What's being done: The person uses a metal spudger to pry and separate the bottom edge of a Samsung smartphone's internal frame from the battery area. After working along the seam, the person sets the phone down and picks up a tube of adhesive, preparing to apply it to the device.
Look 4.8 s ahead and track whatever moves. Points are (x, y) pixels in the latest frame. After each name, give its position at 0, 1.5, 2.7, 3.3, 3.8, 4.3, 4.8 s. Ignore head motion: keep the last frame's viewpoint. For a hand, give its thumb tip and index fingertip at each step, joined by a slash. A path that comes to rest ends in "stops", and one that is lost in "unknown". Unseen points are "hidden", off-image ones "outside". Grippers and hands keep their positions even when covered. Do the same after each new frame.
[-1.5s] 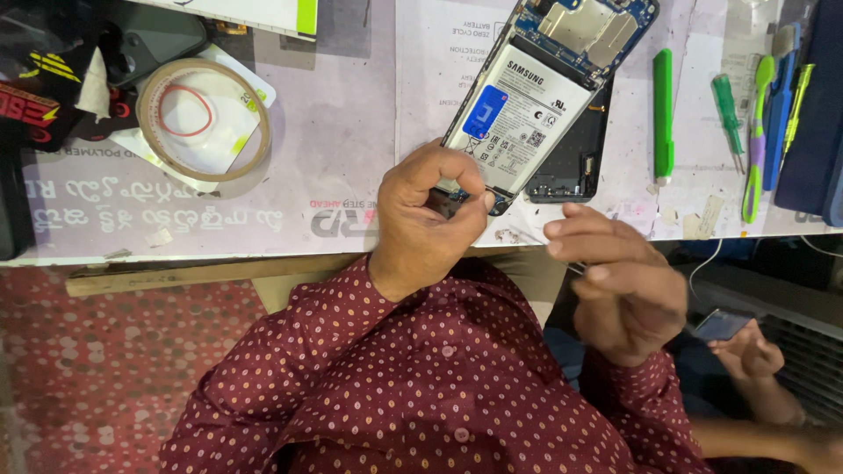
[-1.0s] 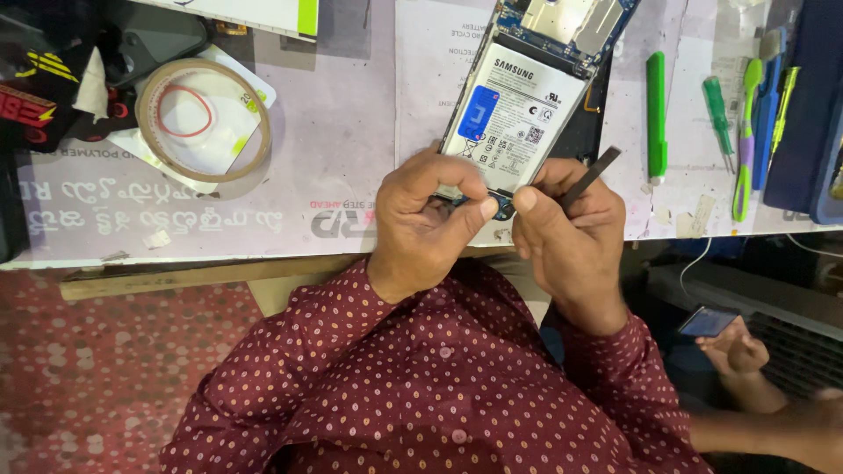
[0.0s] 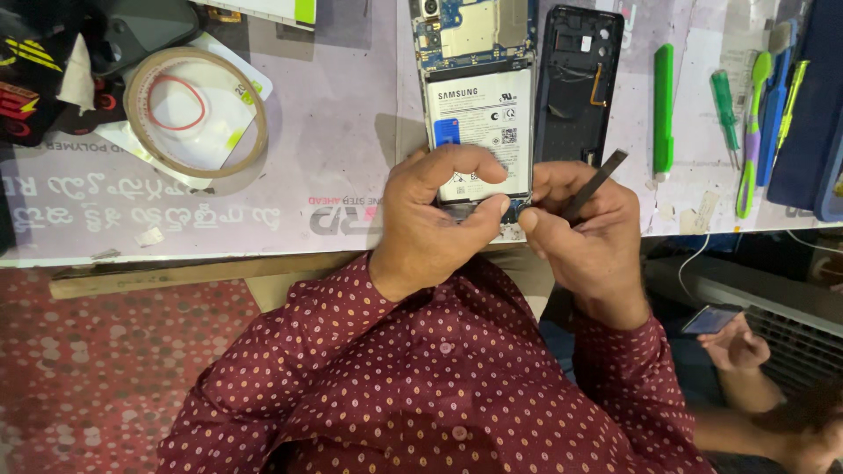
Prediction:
opened Samsung smartphone: (477, 100) (465, 93) (460, 101) (457, 106) (452, 103) stops
metal tweezers (prying tool): (580, 200) (677, 230) (593, 283) (583, 294) (590, 286) (587, 281) (599, 272)
left hand: (501, 197)/(495, 173) (495, 195)/(476, 166) (497, 198)/(475, 174) (496, 202)/(471, 179) (496, 196)/(469, 173) stops
right hand: (527, 213)/(526, 178) (689, 204)/(612, 195) (556, 260)/(568, 260) (543, 257)/(569, 264) (546, 250)/(570, 253) (545, 248)/(572, 248) (559, 240)/(589, 243)

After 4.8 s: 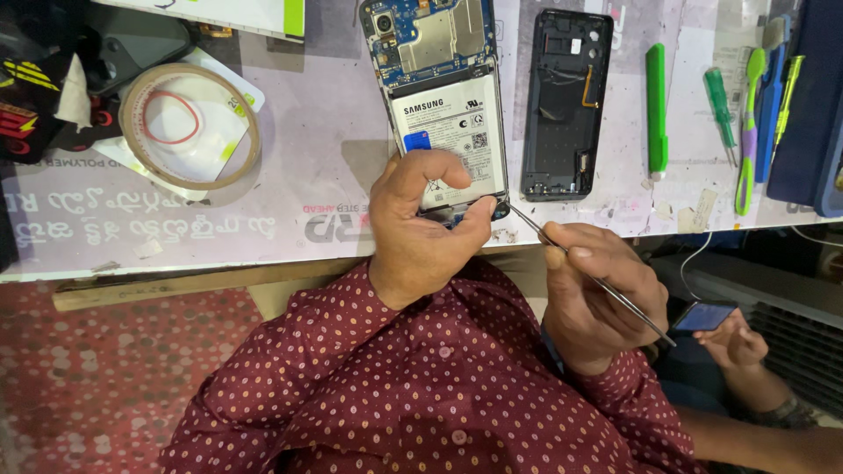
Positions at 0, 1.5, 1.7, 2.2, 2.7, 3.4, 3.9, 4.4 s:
opened Samsung smartphone: (439, 108) (438, 108) (438, 107) (439, 107) (439, 105) (455, 110) (457, 109) (463, 109)
metal tweezers (prying tool): (590, 275) (576, 283) (578, 283) (579, 278) (582, 277) (574, 209) (574, 193) (575, 191)
right hand: (550, 243)/(579, 246) (541, 256)/(566, 255) (540, 254)/(566, 254) (541, 252)/(565, 251) (544, 251)/(573, 251) (519, 212)/(524, 187) (520, 206)/(524, 189) (516, 203)/(524, 187)

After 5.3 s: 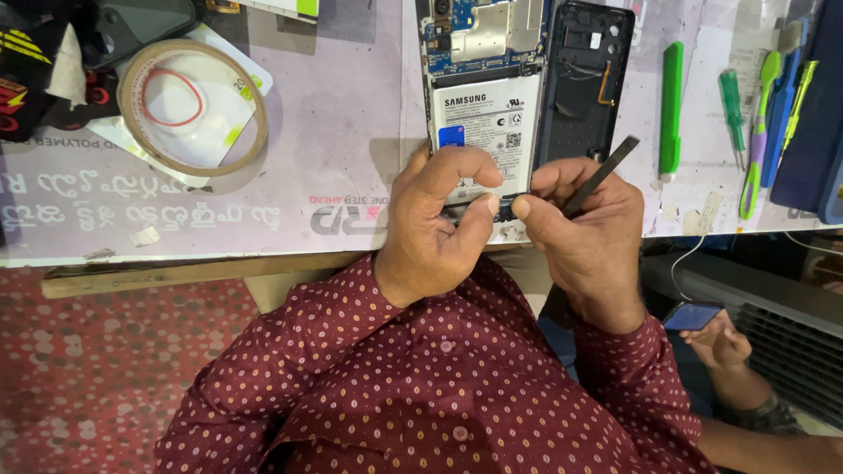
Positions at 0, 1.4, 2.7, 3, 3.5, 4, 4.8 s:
opened Samsung smartphone: (485, 101) (493, 105) (493, 105) (497, 105) (495, 103) (508, 102) (505, 106)
left hand: (486, 200)/(490, 174) (509, 209)/(497, 177) (508, 206)/(499, 173) (509, 206)/(500, 174) (509, 214)/(499, 174) (510, 212)/(508, 170) (492, 212)/(506, 181)
right hand: (523, 201)/(533, 183) (528, 203)/(539, 187) (529, 200)/(538, 181) (529, 203)/(538, 183) (531, 202)/(539, 182) (544, 206)/(543, 191) (531, 205)/(542, 187)

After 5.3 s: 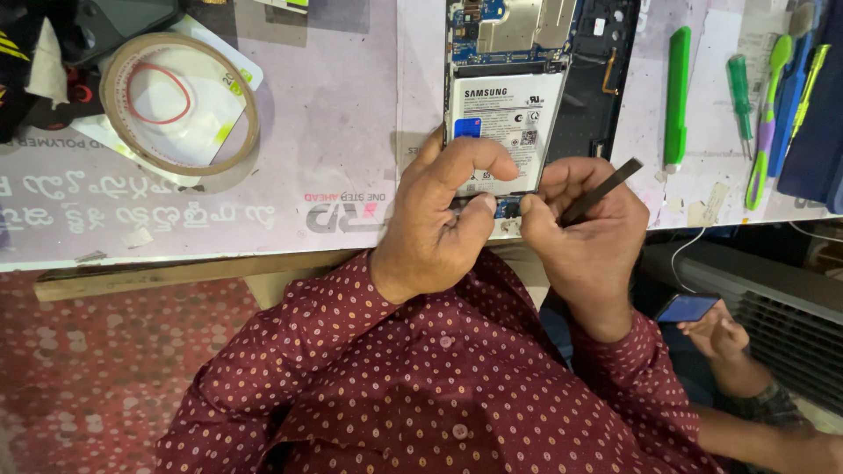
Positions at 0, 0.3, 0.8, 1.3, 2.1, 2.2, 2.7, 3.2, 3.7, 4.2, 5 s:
opened Samsung smartphone: (504, 97) (497, 93) (489, 90) (486, 87) (459, 76) (458, 77) (462, 75) stops
metal tweezers (prying tool): (587, 200) (589, 198) (595, 197) (583, 193) (653, 254) (632, 271) (592, 271) (596, 272) (592, 274) (579, 283) (587, 280)
left hand: (479, 201)/(498, 177) (503, 198)/(495, 168) (503, 196)/(489, 166) (499, 195)/(489, 162) (499, 181)/(470, 153) (496, 183)/(468, 153) (497, 180)/(473, 153) stops
right hand: (528, 199)/(541, 177) (526, 201)/(535, 179) (533, 202)/(536, 181) (522, 194)/(534, 176) (654, 256)/(621, 238) (593, 266)/(610, 248) (549, 248)/(585, 248) (551, 248)/(588, 249) (551, 251)/(589, 250) (535, 250)/(569, 259) (544, 248)/(571, 248)

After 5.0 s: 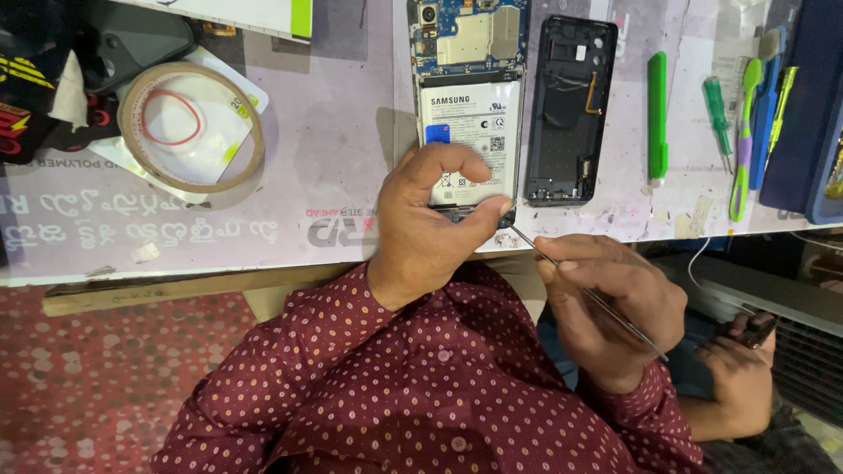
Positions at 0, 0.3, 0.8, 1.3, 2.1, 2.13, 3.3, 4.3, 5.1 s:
opened Samsung smartphone: (468, 105) (467, 103) (472, 105) (470, 106) (477, 107) (477, 107) (480, 108) (470, 107) (484, 115)
metal tweezers (prying tool): (586, 291) (590, 295) (592, 292) (595, 287) (591, 290) (590, 290) (590, 289) (600, 208) (564, 193)
right hand: (544, 261)/(570, 261) (550, 263)/(581, 266) (548, 259)/(579, 263) (557, 259)/(587, 263) (548, 256)/(578, 263) (548, 256)/(578, 263) (553, 263)/(573, 270) (563, 217)/(558, 194) (527, 212)/(527, 206)

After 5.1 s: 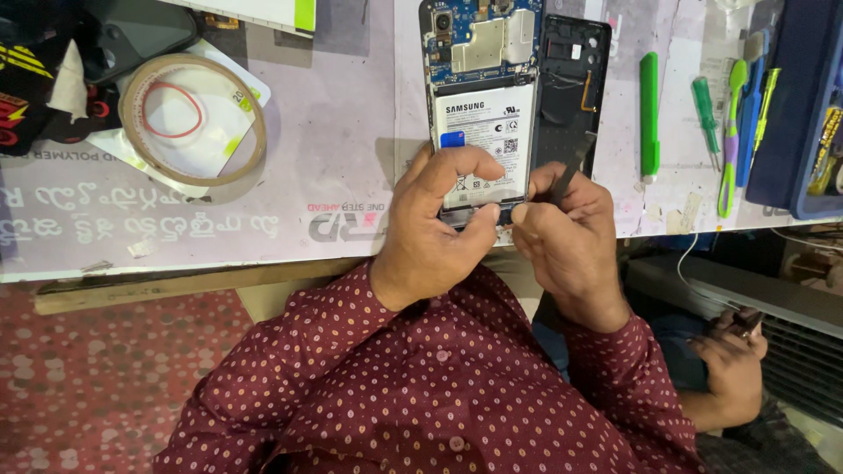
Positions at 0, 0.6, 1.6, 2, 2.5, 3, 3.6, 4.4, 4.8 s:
opened Samsung smartphone: (482, 111) (481, 105) (483, 104) (487, 107) (492, 109) (500, 113) (489, 112) stops
metal tweezers (prying tool): (561, 187) (570, 194) (569, 191) (570, 200) (571, 196) (558, 208) (573, 203) (573, 206) (674, 207)
left hand: (491, 207)/(491, 167) (495, 206)/(488, 163) (495, 203)/(490, 162) (492, 205)/(494, 163) (488, 201)/(499, 167) (482, 205)/(495, 179) (477, 201)/(489, 169) (475, 203)/(492, 173) (470, 189)/(490, 171)
right hand: (525, 207)/(525, 201) (528, 215)/(519, 201) (528, 210)/(525, 202) (527, 209)/(521, 206) (531, 207)/(527, 207) (522, 206)/(520, 212) (539, 219)/(520, 211) (540, 212)/(521, 206) (663, 210)/(635, 196)

